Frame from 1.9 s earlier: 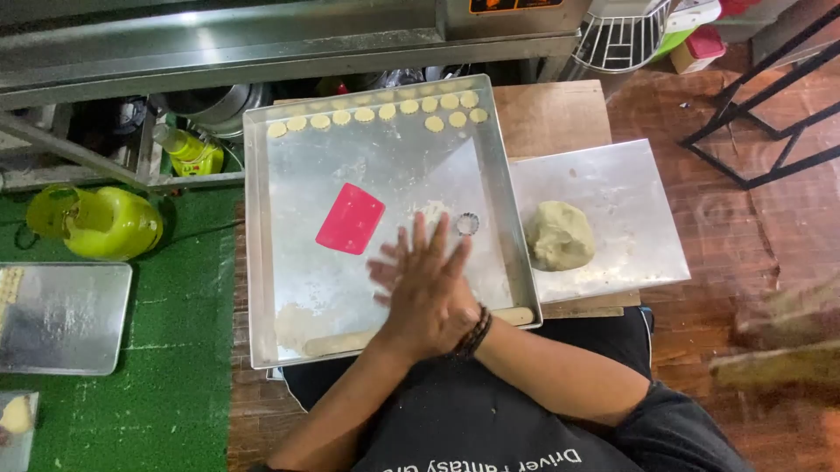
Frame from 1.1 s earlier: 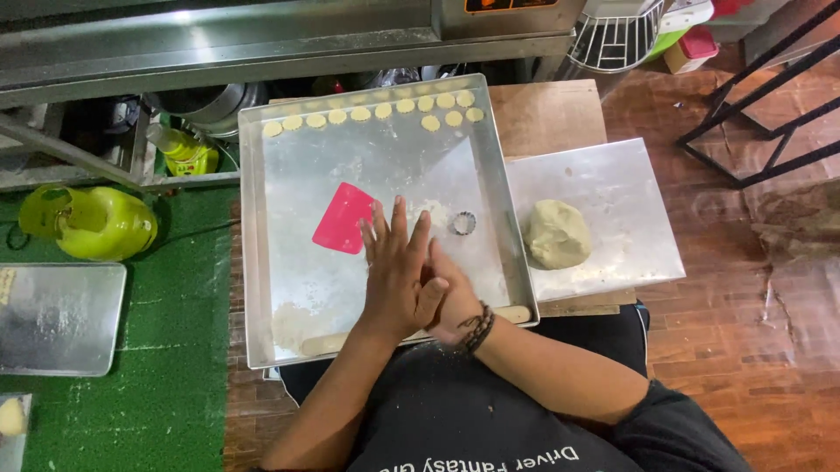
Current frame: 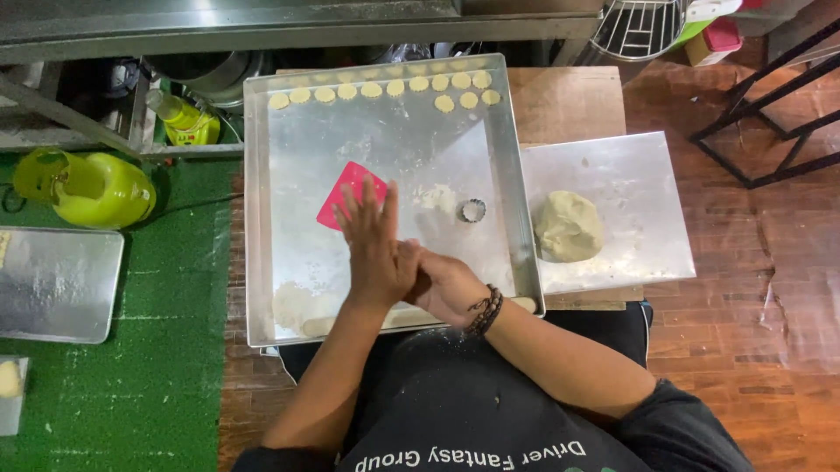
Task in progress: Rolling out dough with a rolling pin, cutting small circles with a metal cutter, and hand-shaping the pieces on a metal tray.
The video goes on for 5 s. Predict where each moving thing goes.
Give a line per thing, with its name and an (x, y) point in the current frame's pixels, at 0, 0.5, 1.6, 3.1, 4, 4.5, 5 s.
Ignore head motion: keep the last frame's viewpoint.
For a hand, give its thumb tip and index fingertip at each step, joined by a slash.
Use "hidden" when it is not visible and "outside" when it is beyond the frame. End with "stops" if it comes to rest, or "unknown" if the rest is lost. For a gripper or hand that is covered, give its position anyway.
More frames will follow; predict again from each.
wooden rolling pin: (417, 317) (418, 315) (416, 290) (399, 270) (405, 297) (409, 272) (419, 272)
left hand: (416, 239)/(393, 183) (402, 309)/(396, 299) (402, 304)/(402, 290) (369, 269)/(375, 265) (409, 308)/(409, 284) (401, 287)/(392, 272) (417, 287)/(404, 248)
right hand: (408, 244)/(379, 243) (422, 275)/(411, 257) (451, 294)/(444, 278) (457, 289)/(448, 268) (452, 304)/(446, 283) (469, 279)/(462, 256) (450, 250)/(453, 225)

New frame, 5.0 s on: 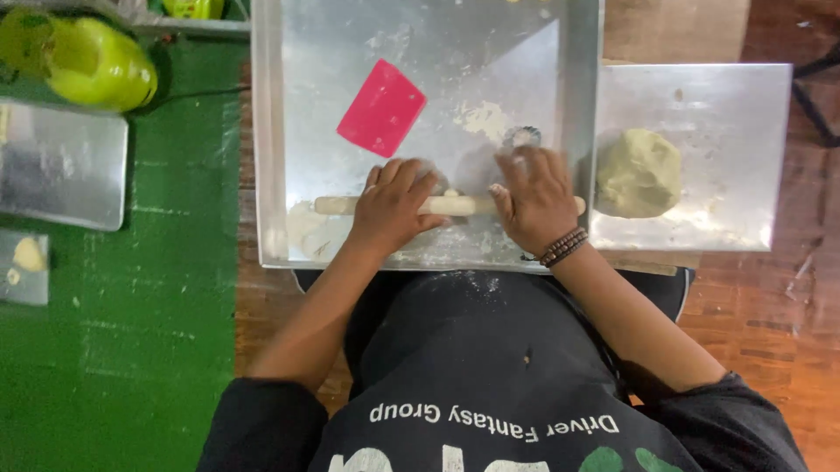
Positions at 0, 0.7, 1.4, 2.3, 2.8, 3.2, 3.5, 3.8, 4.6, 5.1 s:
wooden rolling pin: (449, 206) (443, 183) (443, 196) (445, 205) (446, 173) (445, 173) (447, 188) (446, 197) (444, 213) (445, 180)
left hand: (443, 222)/(435, 175) (443, 158)/(435, 119) (440, 185)/(432, 147) (442, 199)/(437, 155) (445, 142)/(438, 96) (444, 147)/(435, 104) (442, 175)/(435, 133) (440, 190)/(436, 150) (442, 229)/(438, 180) (445, 161)/(441, 110)
right hand: (490, 186)/(498, 155) (486, 148)/(505, 111) (482, 174)/(500, 138) (488, 191)/(506, 149) (498, 136)/(513, 92) (500, 140)/(511, 96) (492, 166)/(510, 127) (492, 183)/(506, 143) (489, 229)/(504, 181) (498, 163)/(514, 117)

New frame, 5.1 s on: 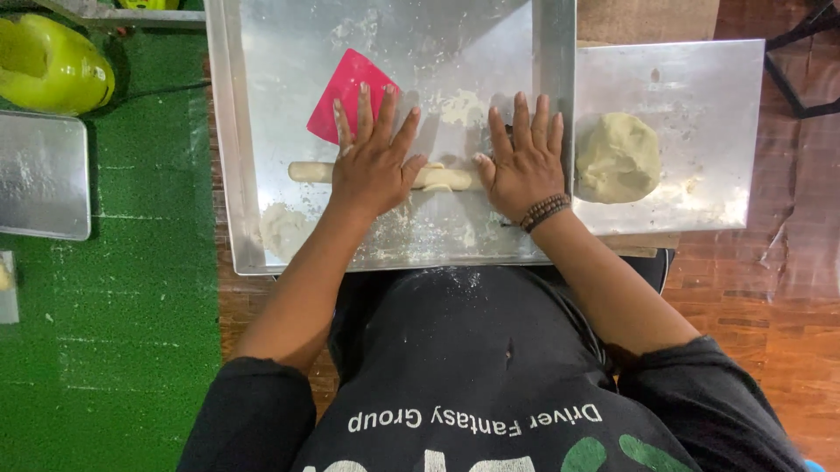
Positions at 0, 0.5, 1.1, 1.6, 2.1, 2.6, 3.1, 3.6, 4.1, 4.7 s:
wooden rolling pin: (427, 177) (425, 155) (427, 181) (427, 198) (428, 208) (428, 169) (429, 167) (432, 185) (429, 200) (429, 232)
left hand: (425, 157)/(418, 105) (421, 108)/(411, 68) (423, 164)/(414, 123) (424, 195)/(415, 156) (423, 227)/(414, 180) (422, 139)/(406, 88) (419, 135)/(403, 92) (425, 188)/(411, 143) (430, 219)/(419, 171) (421, 250)/(422, 228)
right hand: (479, 157)/(493, 109) (484, 113)/(497, 74) (478, 164)/(493, 123) (476, 197)/(490, 153) (476, 223)/(487, 173) (484, 131)/(496, 83) (483, 123)/(491, 79) (484, 156)/(489, 112) (484, 207)/(502, 155) (510, 185)/(510, 161)

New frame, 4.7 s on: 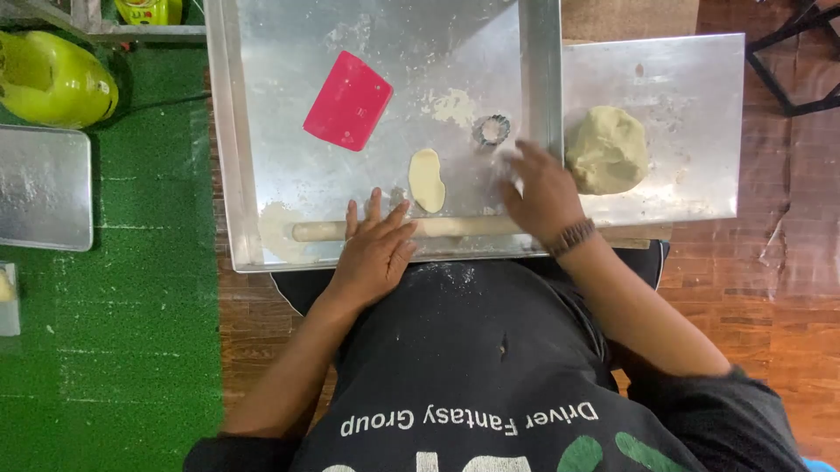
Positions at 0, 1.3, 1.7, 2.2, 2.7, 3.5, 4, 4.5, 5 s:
fluted round metal cutter: (492, 130) (425, 179) stops
left hand: (416, 244)/(417, 224) (405, 190)/(405, 177) (411, 192)/(413, 174) (410, 190)/(412, 182) (409, 190)/(410, 178) (391, 209)/(385, 205) stops
right hand: (502, 181)/(501, 158) (435, 199)/(435, 159) (436, 195)/(431, 165) (434, 191)/(431, 170) (433, 191)/(430, 167) (421, 192)/(427, 166) stops

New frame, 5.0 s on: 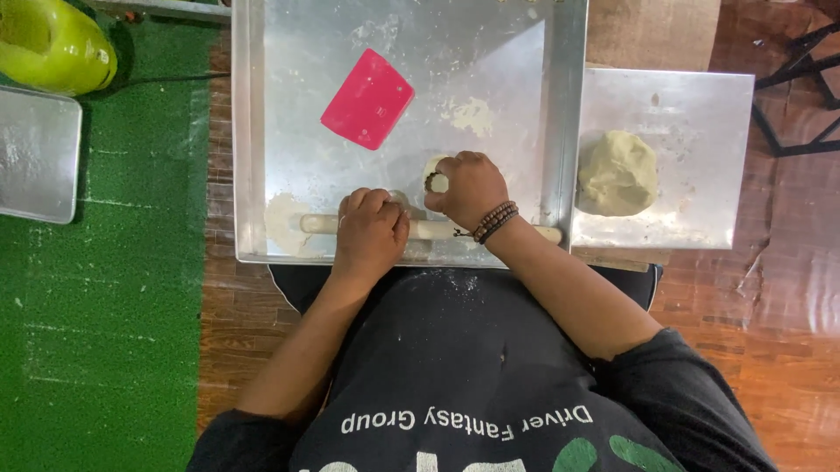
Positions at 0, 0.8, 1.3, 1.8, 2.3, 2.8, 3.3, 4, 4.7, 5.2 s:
fluted round metal cutter: (440, 184) (506, 144) (500, 148) stops
small piece of dough: (437, 180) (437, 180) (437, 187) (444, 211) (446, 198) (453, 187) (447, 194) (450, 198) (444, 196) (363, 121)
left hand: (406, 213)/(397, 212) (405, 214)/(398, 210) (405, 214)/(399, 207) (405, 215)/(397, 215) (423, 210)/(429, 181) (436, 189)/(429, 174) (443, 200)/(429, 161) (445, 204)/(431, 159) (438, 196)/(412, 148) (363, 119)/(343, 90)
right hand: (431, 196)/(442, 175) (464, 167)/(462, 160) (441, 170)/(444, 168) (458, 228)/(457, 229) (466, 190)/(464, 185) (474, 172)/(475, 157) (462, 196)/(457, 171) (459, 192)/(466, 170) (451, 203)/(463, 163) (491, 207)/(494, 178)

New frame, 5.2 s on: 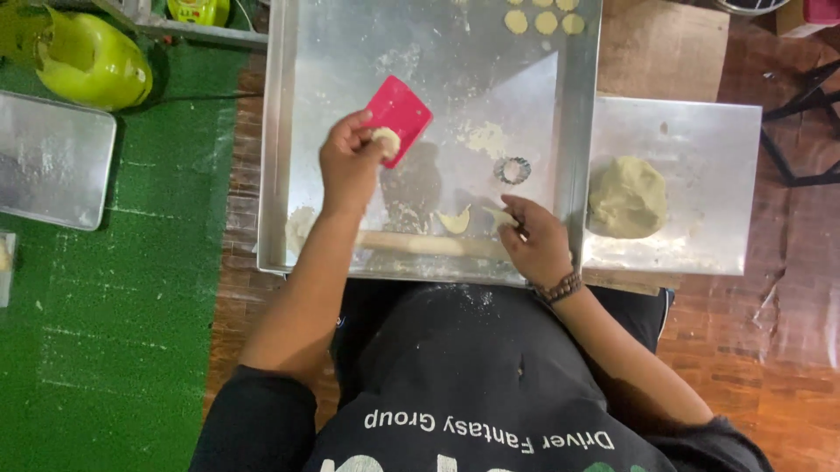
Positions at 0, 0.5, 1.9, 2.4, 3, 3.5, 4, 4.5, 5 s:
small piece of dough: (385, 142) (440, 48) (493, 21) stops
dough scrap: (454, 222) (454, 222) hidden (472, 206) (677, 199) hidden hidden hidden hidden
dough scrap: (501, 218) (531, 233) hidden (471, 206) (675, 199) hidden hidden hidden hidden
left hand: (384, 140)/(367, 114) (436, 45)/(438, 30) (436, 176)/(439, 162) (426, 225)/(428, 214) (449, 262)/(452, 252) (456, 249)/(459, 243) (467, 248)/(470, 239) (619, 237)/(642, 183) (633, 235)/(650, 187)
right hand: (503, 227)/(506, 198) (535, 247)/(536, 224) (456, 229)/(455, 204) (469, 220)/(465, 190) (677, 198)/(682, 187) (636, 220)/(638, 197) (669, 220)/(664, 193) (631, 216)/(630, 202) (626, 225)/(629, 222)

